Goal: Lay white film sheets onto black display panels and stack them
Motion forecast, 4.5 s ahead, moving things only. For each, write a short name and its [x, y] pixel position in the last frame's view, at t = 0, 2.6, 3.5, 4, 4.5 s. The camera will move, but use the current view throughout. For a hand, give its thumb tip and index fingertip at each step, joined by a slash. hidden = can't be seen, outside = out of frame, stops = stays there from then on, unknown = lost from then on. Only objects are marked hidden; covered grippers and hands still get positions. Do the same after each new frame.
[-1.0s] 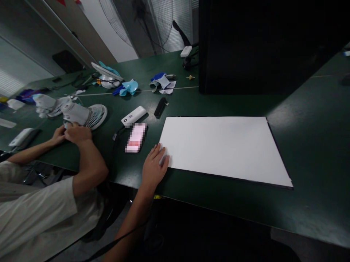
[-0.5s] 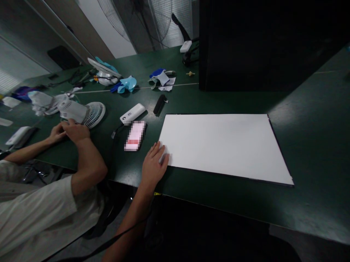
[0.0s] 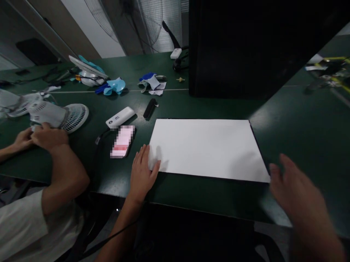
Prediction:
black display panel: [205, 147] [302, 186] [276, 178] [197, 143] [194, 147]
opaque white film sheet: [205, 146] [341, 174] outside outside [294, 145]
left hand: [158, 161]/[150, 146] [278, 160]/[281, 153] [240, 147]/[236, 144] [183, 163]/[188, 161] [156, 165]/[149, 151]
right hand: [266, 167]/[275, 159] outside [340, 168]/outside [343, 166]/[346, 160] [308, 201]/[289, 180]

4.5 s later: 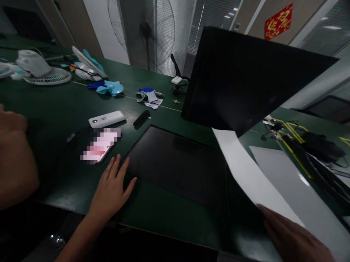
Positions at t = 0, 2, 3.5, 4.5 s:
opaque white film sheet: [253, 177] [181, 165] stops
translucent film sheet: [301, 193] [225, 168] [184, 171] [185, 168]
left hand: [136, 177]/[131, 161] [136, 176]/[139, 161] [142, 189]/[142, 166] [138, 183]/[141, 167]
right hand: [261, 229]/[249, 208] [243, 212]/[238, 195] [222, 162]/[223, 152] [221, 163]/[219, 154]

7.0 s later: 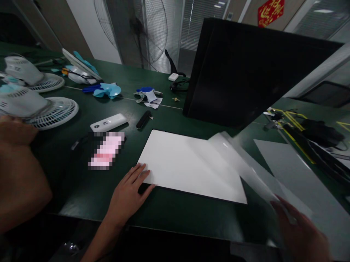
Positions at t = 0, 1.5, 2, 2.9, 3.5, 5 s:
translucent film sheet: [306, 186] [306, 186] [306, 186] [295, 186] [198, 165] [195, 165]
left hand: [154, 184]/[151, 172] [148, 181]/[144, 166] [149, 181]/[149, 171] [152, 183]/[151, 172] [149, 182]/[137, 160] [154, 183]/[152, 164]

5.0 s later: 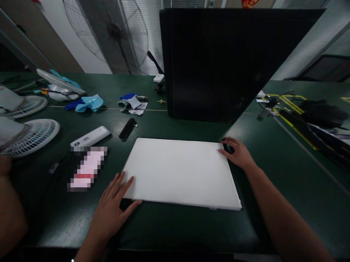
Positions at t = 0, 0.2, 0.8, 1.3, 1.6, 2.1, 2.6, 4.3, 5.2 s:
black display panel: hidden hidden hidden hidden hidden hidden [179, 170] [270, 208] [203, 181]
translucent film sheet: [182, 171] [182, 171] [182, 171] [179, 169] [179, 169] [179, 169] [180, 168] [288, 191] [297, 169]
left hand: [137, 198]/[133, 178] [137, 198]/[134, 177] [137, 199]/[130, 176] [119, 196]/[116, 187] [120, 196]/[119, 187] [121, 196]/[117, 186] [119, 196]/[116, 187] [251, 175]/[244, 170] [169, 171]/[171, 170]
right hand: [220, 150]/[221, 143] [220, 149]/[221, 142] [223, 148]/[220, 142] [230, 163]/[234, 170] [227, 186]/[236, 184] [225, 175]/[229, 177] [237, 178]/[234, 170] [308, 233]/[309, 216] [281, 175]/[289, 167]

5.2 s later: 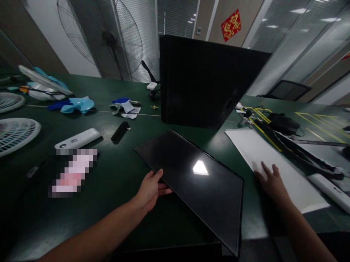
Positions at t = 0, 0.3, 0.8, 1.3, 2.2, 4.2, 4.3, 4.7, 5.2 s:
black display panel: [194, 178] [170, 165] [170, 165] [170, 165] [170, 165] hidden hidden hidden hidden
translucent film sheet: hidden hidden hidden hidden hidden hidden hidden [248, 168] [166, 167]
translucent film sheet: hidden hidden [261, 166] [261, 166] [263, 163] [171, 165] [171, 165] [171, 165] hidden
translucent film sheet: [268, 166] [266, 164] [210, 166] [174, 165] [171, 164] hidden hidden hidden hidden
left hand: [164, 169]/[165, 169] [156, 187]/[163, 192] [128, 188]/[121, 168] [132, 188]/[129, 175] [136, 194]/[131, 176] [138, 194]/[129, 174] [138, 194]/[129, 174] [137, 194]/[129, 174] [136, 194]/[122, 172]
right hand: [257, 171]/[262, 165] [257, 171]/[260, 166] [226, 189]/[217, 183] [194, 193]/[183, 186] [259, 176]/[264, 171] unknown

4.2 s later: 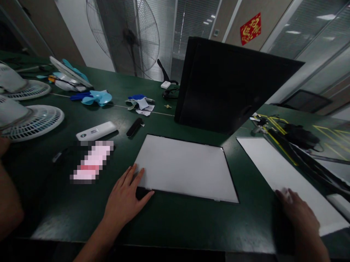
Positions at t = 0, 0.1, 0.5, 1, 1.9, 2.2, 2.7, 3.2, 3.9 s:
opaque white film sheet: [287, 178] [287, 178] [287, 178] [287, 178] [287, 178] [269, 175] [239, 169] [183, 168] [183, 166]
translucent film sheet: hidden hidden [263, 179] [185, 168] [185, 167] [185, 167] [185, 167] hidden hidden
left hand: [151, 191]/[143, 170] [151, 191]/[143, 170] [150, 191]/[143, 171] [149, 191]/[137, 167] [142, 185]/[142, 173] [144, 185]/[142, 173] [144, 184]/[142, 173] [139, 183]/[138, 169] [145, 186]/[143, 170]

